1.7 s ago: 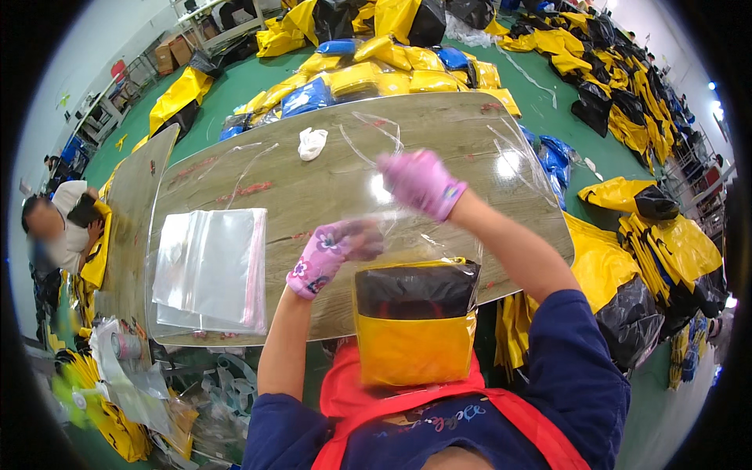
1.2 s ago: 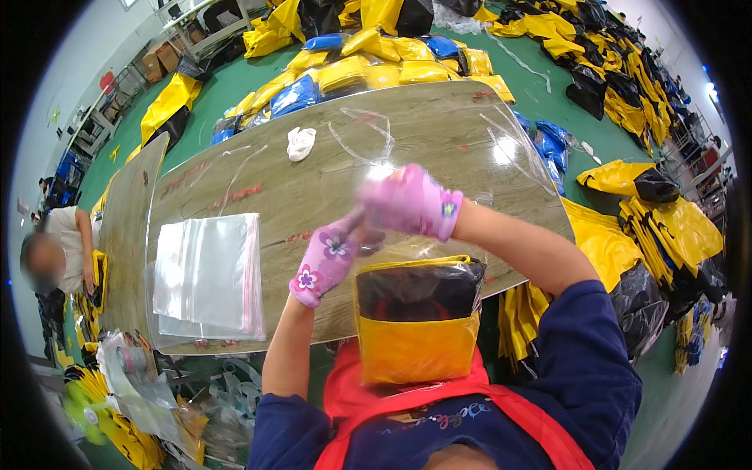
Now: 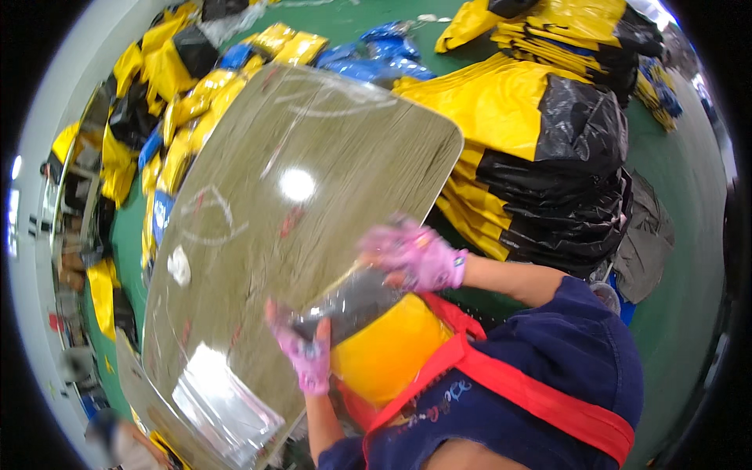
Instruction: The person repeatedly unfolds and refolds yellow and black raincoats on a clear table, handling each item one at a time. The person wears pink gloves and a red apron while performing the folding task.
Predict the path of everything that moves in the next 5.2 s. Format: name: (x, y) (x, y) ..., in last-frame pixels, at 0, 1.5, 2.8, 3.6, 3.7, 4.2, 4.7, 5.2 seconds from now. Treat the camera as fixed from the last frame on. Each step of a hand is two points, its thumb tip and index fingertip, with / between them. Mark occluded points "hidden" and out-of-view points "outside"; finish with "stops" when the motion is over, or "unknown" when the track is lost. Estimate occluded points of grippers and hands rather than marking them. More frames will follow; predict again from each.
packaged yellow and black raincoat: (374, 333) hidden (169, 129) stops
yellow and black raincoat: (523, 108) (356, 200) (296, 275) (309, 296) (328, 285) (337, 290) (326, 268) (306, 291)
left hand: (325, 319)/(287, 300) (194, 312)/(180, 299) (346, 329)/(330, 288) (213, 407)/(214, 410) (189, 402)/(192, 407) (325, 362)/(294, 327) (394, 288)/(389, 246) (277, 439)/(254, 425)
right hand: (391, 281)/(365, 259) (445, 233)/(424, 201) (251, 142)/(256, 120) (397, 247)/(376, 264) (408, 278)/(390, 282) (360, 196)/(333, 149) (388, 266)/(375, 264) (342, 197)/(347, 186)

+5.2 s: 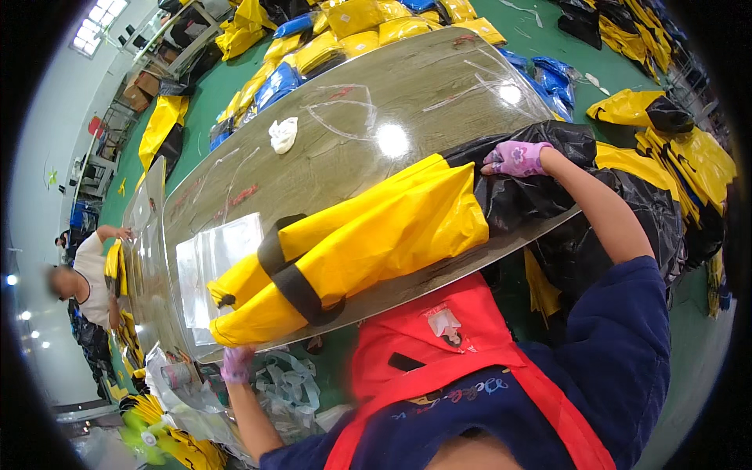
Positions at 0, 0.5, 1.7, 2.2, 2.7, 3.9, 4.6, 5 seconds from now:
yellow and black raincoat: (394, 229) (421, 245) (406, 234) (367, 251) (349, 257) (430, 278) (449, 191) (451, 196)
clear plastic bag: (214, 261) (214, 261) (214, 261) (214, 261) (214, 261) (214, 261) (214, 261) (223, 286)
left hand: (264, 344)/(252, 318) (265, 316)/(260, 310) (467, 208)/(462, 172) (445, 223)/(454, 203) (241, 299)/(248, 294) (428, 232)/(431, 194) (289, 157)/(276, 147) (268, 271)/(262, 254)
right hand: (484, 174)/(487, 168) (565, 225)/(555, 191) (509, 197)/(505, 171) (437, 250)/(400, 225) (356, 256)/(359, 213) (487, 269)/(473, 253) (484, 204)/(482, 200) (488, 206)/(484, 203)

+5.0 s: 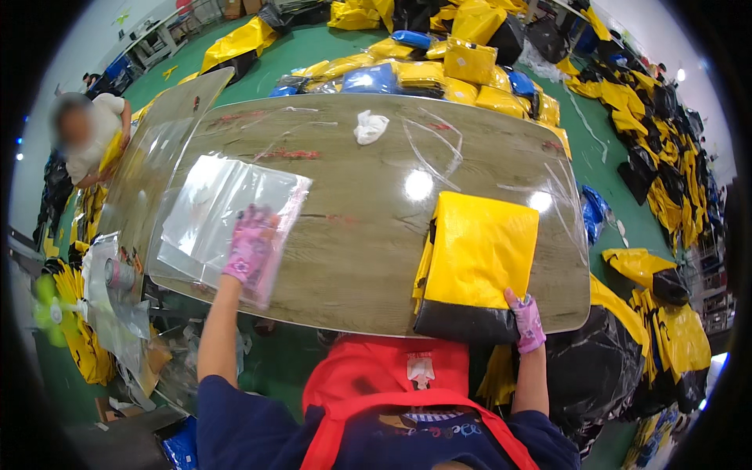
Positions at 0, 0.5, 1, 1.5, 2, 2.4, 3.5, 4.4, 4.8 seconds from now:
yellow and black raincoat: (478, 266) (498, 311) (469, 321) (392, 350) (409, 353) (396, 349) (416, 341) (415, 351) (428, 314)
clear plastic bag: (235, 226) (385, 251) (380, 258) (393, 265) (453, 254) (466, 250) (456, 259) (466, 284) (464, 284)
left hand: (277, 237)/(281, 218) (399, 288)/(408, 256) (393, 258)/(401, 246) (382, 307)/(395, 278) (358, 307)/(341, 265) (369, 278)/(355, 241) (368, 299)/(367, 289) (377, 302)/(376, 294) (377, 375)/(377, 347)
right hand: (506, 290)/(500, 286) (536, 332)/(524, 319) (501, 338)/(494, 332) (456, 298)/(457, 281) (480, 309)/(469, 307) (469, 301)/(462, 309) (459, 359)/(454, 345) (468, 332)/(469, 322) (454, 388)/(474, 350)

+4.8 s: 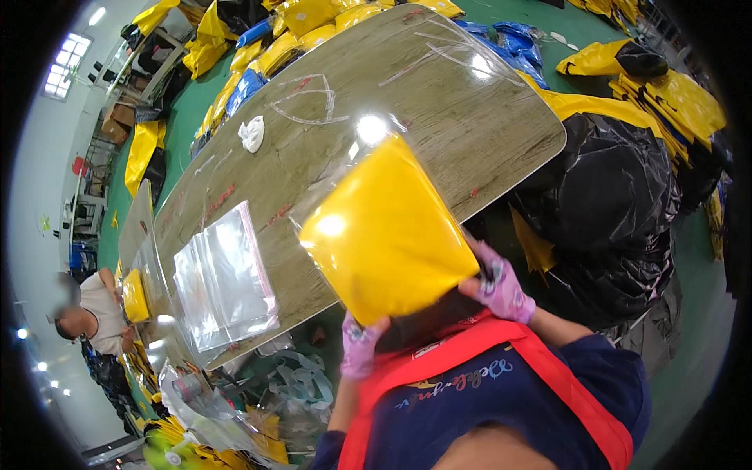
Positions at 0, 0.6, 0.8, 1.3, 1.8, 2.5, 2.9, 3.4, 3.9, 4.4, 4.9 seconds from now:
yellow and black raincoat: (390, 241) (414, 215) (404, 155) (379, 147) (392, 147) (382, 110) (387, 180) (394, 159) (386, 137) (399, 201) (419, 254)
clear plastic bag: (367, 200) (331, 203) (330, 143) (315, 131) (325, 141) (330, 79) (371, 180) (394, 164) (386, 142) (389, 185) (409, 237)
left hand: (389, 322)/(377, 298) (421, 255)/(409, 199) (471, 252)/(447, 196) (405, 232)/(391, 208) (388, 246)/(359, 213) (379, 191)/(364, 180) (402, 209)/(357, 161) (338, 220)/(302, 165) (231, 186)/(248, 166) (284, 169)/(295, 174) (323, 192)/(329, 186)
right hand: (459, 292)/(459, 243) (465, 247)/(483, 216) (502, 187)/(497, 167) (475, 155)/(459, 140) (483, 170)/(478, 124) (502, 144)/(487, 132) (430, 194)/(433, 146) (466, 103)/(466, 112) (513, 79)/(486, 62) (412, 60)/(413, 68) (408, 116)/(407, 120)

